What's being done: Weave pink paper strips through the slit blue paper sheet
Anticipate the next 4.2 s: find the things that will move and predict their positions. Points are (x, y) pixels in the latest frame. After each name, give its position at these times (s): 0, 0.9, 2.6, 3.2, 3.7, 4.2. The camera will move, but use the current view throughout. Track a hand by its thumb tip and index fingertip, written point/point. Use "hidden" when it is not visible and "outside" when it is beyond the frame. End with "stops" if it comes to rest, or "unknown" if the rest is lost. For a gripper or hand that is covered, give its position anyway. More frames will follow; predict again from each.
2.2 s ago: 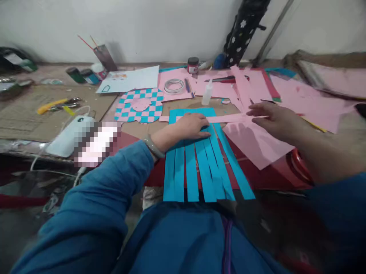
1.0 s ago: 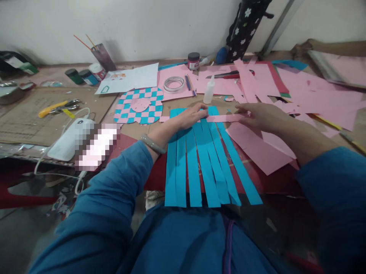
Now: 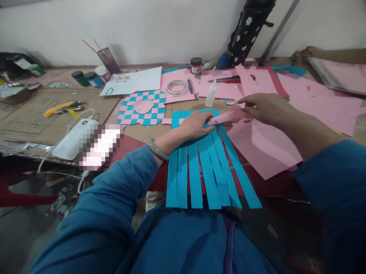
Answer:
long pink paper strip: (216, 120) (206, 112) (209, 115) (218, 119) (215, 121) (214, 122)
left hand: (213, 127)/(212, 121) (214, 118)/(211, 124) (208, 115)/(209, 122) (217, 115)/(210, 123) (209, 127)/(209, 123) (210, 133)/(211, 123)
right hand: (243, 108)/(235, 105) (202, 102)/(200, 89) (220, 126)/(212, 128) (219, 139)/(211, 137) stops

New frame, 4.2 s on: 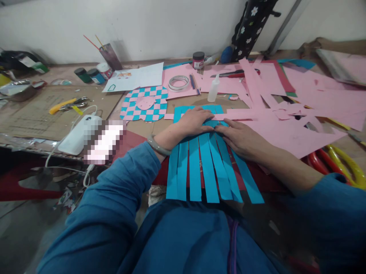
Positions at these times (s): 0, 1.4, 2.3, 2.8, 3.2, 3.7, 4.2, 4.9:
left hand: (212, 129)/(213, 119) (225, 153)/(223, 140) (225, 153)/(220, 142) (219, 145)/(217, 135) (220, 146)/(215, 136) (219, 145)/(215, 136) (219, 145)/(217, 135) (218, 143)/(219, 132)
right hand: (222, 134)/(212, 132) (228, 120)/(223, 113) (229, 116)/(223, 114) (229, 132)/(222, 127) (226, 135)/(220, 129) (225, 136)/(219, 127) (235, 167)/(228, 149) (290, 209)/(283, 191)

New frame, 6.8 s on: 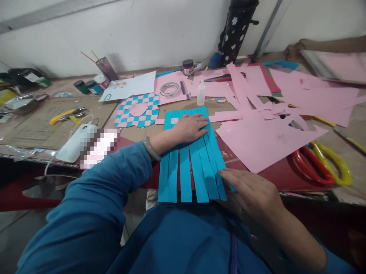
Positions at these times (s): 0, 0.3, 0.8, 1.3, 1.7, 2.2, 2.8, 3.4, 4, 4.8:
left hand: (207, 131)/(209, 125) (209, 131)/(212, 124) (203, 136)/(207, 122) (201, 136)/(207, 127) (202, 137)/(206, 127) (195, 126)/(201, 119) (201, 151)/(204, 142) (203, 151)/(203, 142) stops
right hand: (231, 183)/(221, 174) (230, 185)/(221, 176) (229, 184)/(221, 176) (223, 187)/(215, 178) (222, 193)/(216, 181) (210, 166)/(206, 148) (211, 165)/(210, 150) stops

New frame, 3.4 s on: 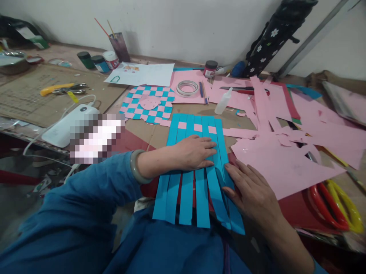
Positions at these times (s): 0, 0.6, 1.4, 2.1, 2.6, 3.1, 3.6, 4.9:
left hand: (214, 165)/(214, 154) (214, 167)/(214, 154) (215, 167)/(215, 154) (215, 167)/(216, 154) (215, 168)/(218, 154) (214, 170)/(217, 156) (213, 169)/(217, 155) (211, 133)/(217, 136)
right hand: (223, 184)/(226, 167) (223, 183)/(227, 167) (224, 183)/(225, 165) (224, 183)/(227, 160) (236, 168)/(229, 149) (227, 140)/(225, 129) (233, 141)/(229, 128) (244, 155)/(234, 147)

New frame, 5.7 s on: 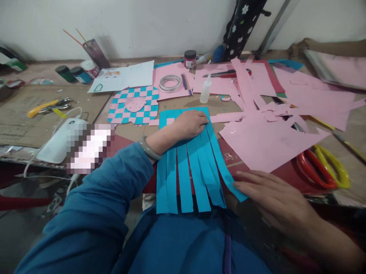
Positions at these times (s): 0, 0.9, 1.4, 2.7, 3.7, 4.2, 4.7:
left hand: (203, 124)/(208, 124) (207, 121)/(202, 125) (207, 120)/(200, 127) (202, 120)/(200, 125) (203, 113)/(204, 122) (206, 112)/(208, 117) (207, 114)/(208, 118)
right hand: (254, 194)/(238, 183) (232, 57)/(231, 32) (237, 127)/(231, 125) (233, 138)/(228, 137) (222, 124)/(213, 124) (212, 126)/(209, 121) (209, 122)/(203, 118)

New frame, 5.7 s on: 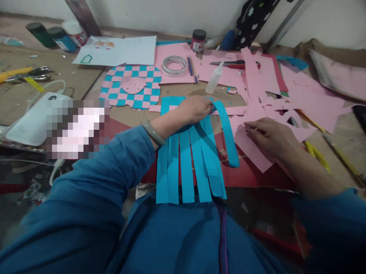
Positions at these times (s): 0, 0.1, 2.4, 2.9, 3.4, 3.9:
left hand: (210, 105)/(207, 112) (210, 105)/(206, 111) (213, 102)/(213, 108) (203, 112)/(210, 114) unknown
right hand: (248, 128)/(243, 125) (244, 131)/(240, 129) (219, 115)/(217, 110) (220, 132)/(213, 120) (226, 143)/(213, 136) (229, 145)/(217, 138)

